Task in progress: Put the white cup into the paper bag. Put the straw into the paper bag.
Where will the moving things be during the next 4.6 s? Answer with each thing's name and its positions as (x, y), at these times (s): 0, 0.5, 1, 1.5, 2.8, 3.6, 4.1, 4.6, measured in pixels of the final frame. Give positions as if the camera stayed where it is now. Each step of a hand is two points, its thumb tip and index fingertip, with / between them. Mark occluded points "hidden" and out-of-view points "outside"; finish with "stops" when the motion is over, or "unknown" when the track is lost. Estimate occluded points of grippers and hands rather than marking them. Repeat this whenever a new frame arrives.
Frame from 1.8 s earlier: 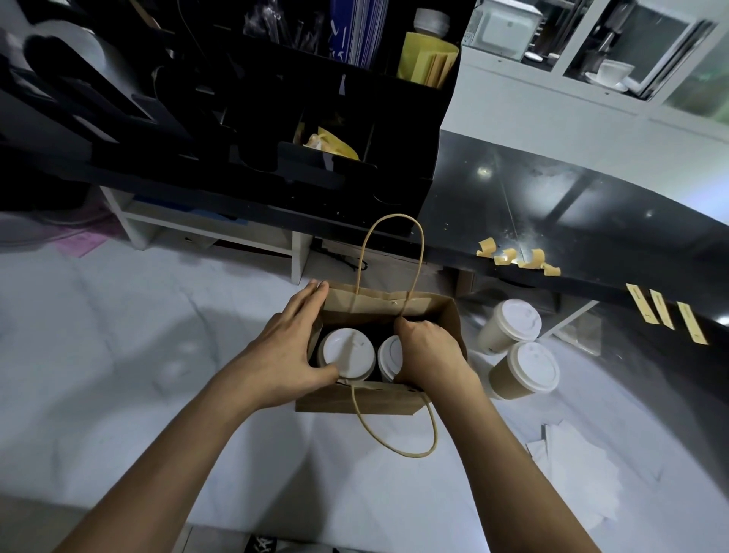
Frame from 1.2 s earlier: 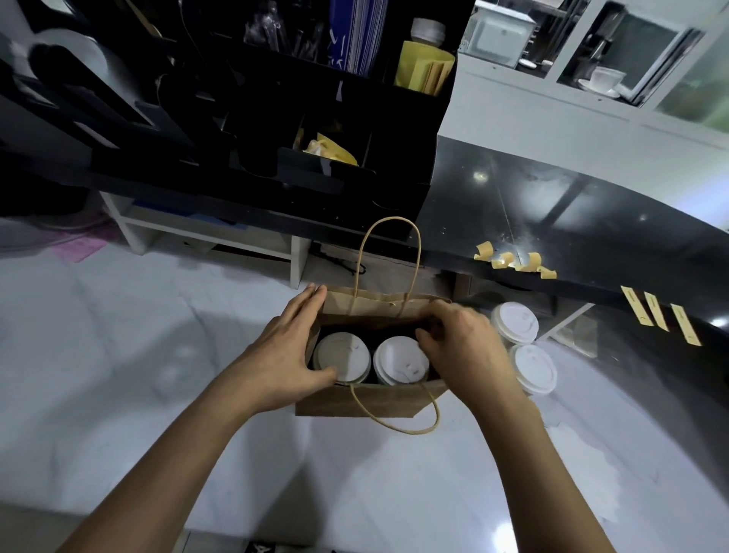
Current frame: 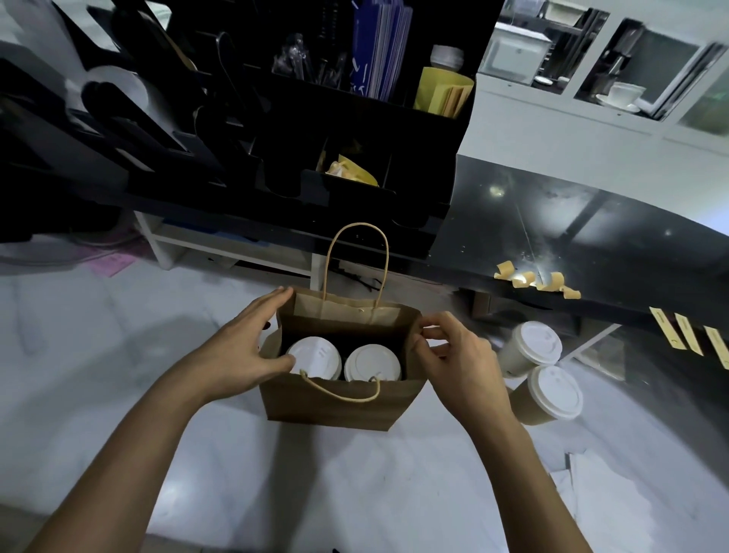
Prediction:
brown paper bag: (342, 376) (332, 369) (327, 378) stops
wrapped black straws: hidden hidden hidden hidden hidden (325, 61) (329, 43) outside
left hand: (294, 359)/(292, 285) (287, 345)/(288, 284) (292, 291)/(305, 260) (307, 168)/(323, 149) (307, 100)/(300, 54) (308, 104)/(301, 59) (310, 107)/(306, 66) (319, 98)/(319, 59)
right hand: (417, 334)/(420, 325) (403, 328)/(408, 319) (398, 276)/(400, 265) (364, 146)/(367, 135) (330, 80)/(317, 74) (331, 45)/(319, 46) (351, 16)/(338, 13) outside

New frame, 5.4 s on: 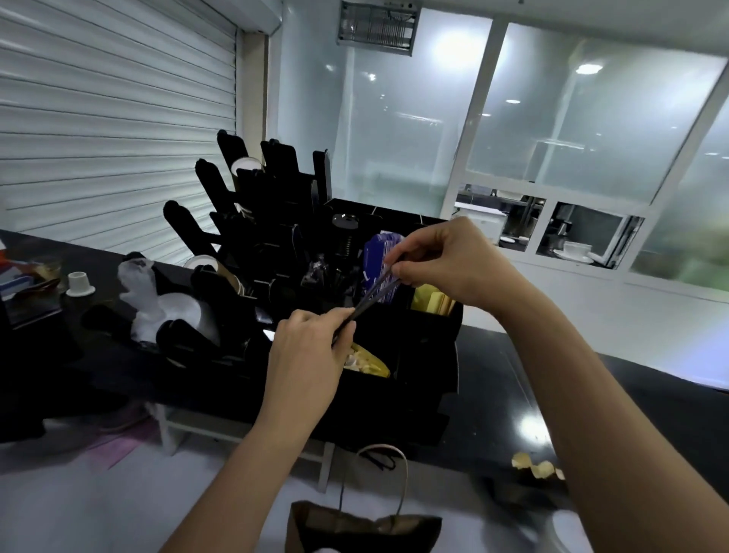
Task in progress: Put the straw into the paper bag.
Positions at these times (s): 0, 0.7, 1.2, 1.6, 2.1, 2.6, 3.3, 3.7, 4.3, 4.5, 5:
brown paper bag: (362, 532) (362, 532) (362, 532) (362, 532) outside outside outside outside outside stops
wrapped black straws: (369, 298) (403, 389) (426, 495) (402, 541) (373, 543) hidden hidden hidden hidden hidden hidden
left hand: (352, 324)/(352, 303) (397, 442)/(398, 432) (392, 497)/(394, 468) (333, 543)/(332, 538) outside/(336, 518) outside/(323, 491) outside/(330, 494) outside/(348, 494) (358, 547)/(362, 500) (380, 536)/(388, 499) outside/(486, 543)
right hand: (399, 270)/(390, 265) (418, 375)/(416, 371) (434, 454)/(447, 456) (409, 511)/(411, 508) (377, 540)/(375, 529) (361, 525)/(356, 519) (412, 529)/(403, 518) (445, 551)/(439, 540) (455, 541)/(449, 531) (464, 545)/(457, 534) outside

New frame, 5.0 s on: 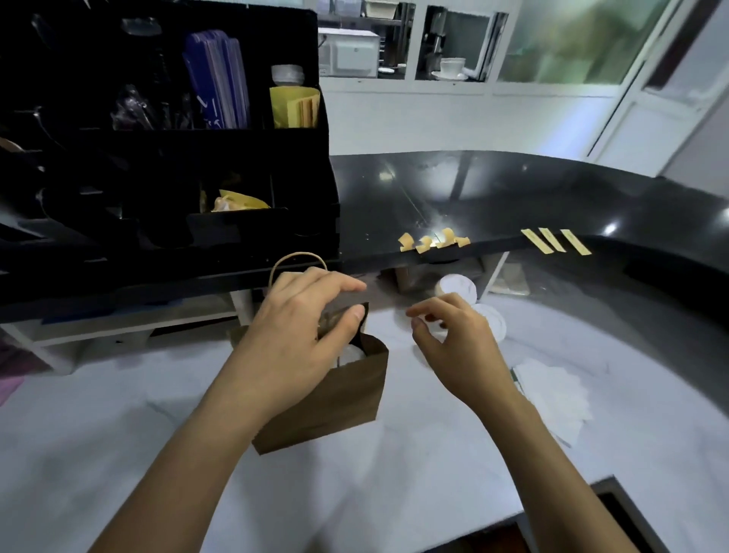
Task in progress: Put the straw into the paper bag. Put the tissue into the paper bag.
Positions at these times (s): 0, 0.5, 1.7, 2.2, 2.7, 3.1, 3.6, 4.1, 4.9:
white tissue: hidden hidden (551, 388) (543, 400) (538, 399) (512, 400) (514, 401) (509, 400) (480, 382)
white tissue: hidden hidden hidden hidden (571, 385) (571, 385) (559, 390) (570, 390) (507, 381)
left hand: (358, 307)/(365, 285) (499, 344)/(505, 325) (535, 403)/(536, 393) (538, 398)/(539, 390) (521, 380)/(525, 401) (500, 389)/(497, 409) (504, 389)/(500, 398) (494, 389)/(499, 402) (464, 365)/(478, 373)
right hand: (415, 321)/(408, 312) (539, 358)/(530, 352) (547, 417)/(550, 411) (570, 393)/(563, 397) (545, 397)/(539, 400) (540, 416)/(543, 403) (557, 405)/(549, 409) (554, 378)/(550, 386) (492, 403)/(486, 368)

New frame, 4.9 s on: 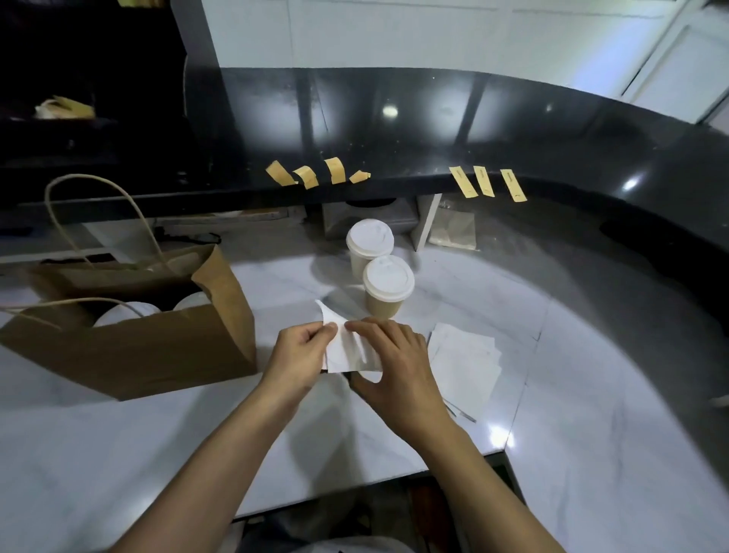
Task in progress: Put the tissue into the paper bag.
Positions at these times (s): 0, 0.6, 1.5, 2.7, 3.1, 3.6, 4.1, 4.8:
brown paper bag: (148, 331) (148, 331) (148, 331) (126, 339) (116, 339) (101, 337) (101, 338) (114, 333)
white tissue: (345, 344) (314, 304) (249, 248) (108, 304) (91, 313) (86, 306) (86, 306) hidden
white tissue: (359, 347) (311, 303) (243, 247) (106, 303) (93, 312) (94, 305) (94, 305) hidden
left hand: (330, 324)/(346, 334) (247, 293)/(264, 292) (10, 276)/(23, 261) (67, 329)/(59, 255) (74, 320)/(62, 255) (26, 300)/(14, 254) (28, 307)/(41, 313) (52, 318)/(17, 298)
right hand: (351, 369)/(350, 330) (326, 295)/(328, 307) (264, 238)/(255, 230) (145, 310)/(139, 316) (101, 329)/(118, 310) (168, 246)/(168, 258) (174, 259)/(181, 286) (185, 305)/(188, 280)

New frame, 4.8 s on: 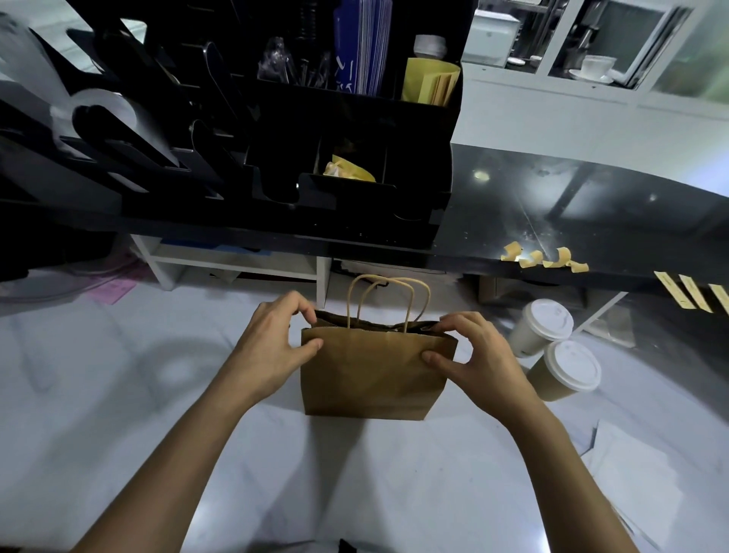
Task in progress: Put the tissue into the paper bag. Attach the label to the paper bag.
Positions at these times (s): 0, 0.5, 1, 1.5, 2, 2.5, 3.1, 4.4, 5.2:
brown paper bag: (374, 367) (378, 367) (389, 368) (390, 368) (390, 369) (389, 373) (378, 380) (384, 380) (385, 379)
yellow label sticker: (511, 251) (511, 251) (511, 251) (511, 251) (503, 244) (483, 285) (420, 347) (341, 344) (338, 357)
left hand: (320, 340)/(312, 319) (327, 331)/(336, 326) (335, 332)/(345, 328) (335, 336)/(345, 330) (335, 335)/(343, 331) (335, 339)/(344, 334) (334, 346)/(345, 341) (333, 353)/(344, 336) (331, 345)/(345, 340)
right hand: (425, 354)/(433, 333) (435, 340)/(432, 332) (465, 301)/(464, 297) (504, 257)/(521, 240) (521, 238)/(504, 248) (487, 293)/(485, 288) (424, 354)/(423, 356) (344, 340)/(343, 351) (344, 340)/(346, 348)

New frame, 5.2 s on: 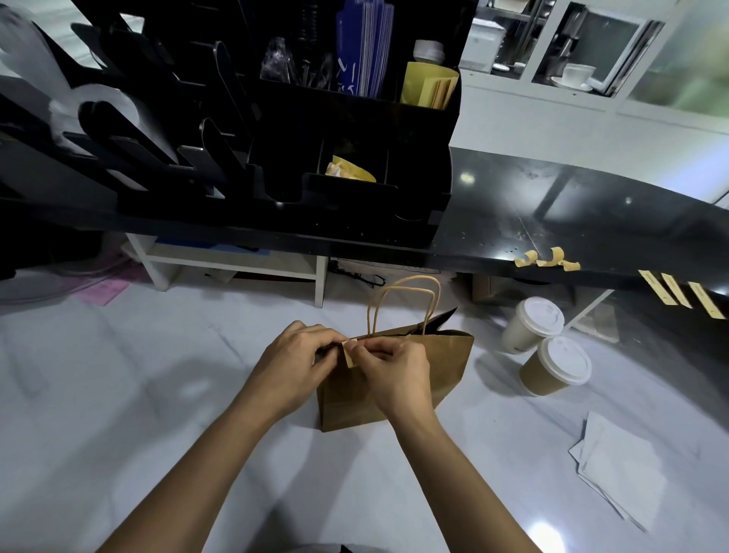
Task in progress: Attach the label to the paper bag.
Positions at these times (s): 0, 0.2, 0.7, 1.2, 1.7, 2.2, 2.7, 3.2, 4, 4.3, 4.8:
brown paper bag: (391, 375) (390, 375) (388, 376) (391, 376) (379, 376) (372, 376) (374, 373) (377, 368) stops
yellow label sticker: (347, 353) (346, 354) (346, 353) (355, 349) (335, 341) stops
left hand: (337, 343)/(351, 338) (339, 344)/(351, 340) (339, 346)/(352, 343) (348, 341)/(351, 346) (339, 337)/(342, 342) (328, 330)/(333, 328) (364, 338)/(362, 332) (412, 337)/(404, 276) (421, 328)/(413, 290) (420, 330)/(418, 295) (419, 332)/(417, 297)
right hand: (350, 338)/(351, 346) (349, 338)/(351, 345) (348, 342)/(370, 350) (354, 350)/(376, 363) (372, 359)/(394, 369) (441, 350)/(454, 338) (445, 349)/(444, 342) (443, 345)/(443, 340) (446, 328)/(450, 327) (522, 280)/(499, 298) (521, 267)/(513, 272)

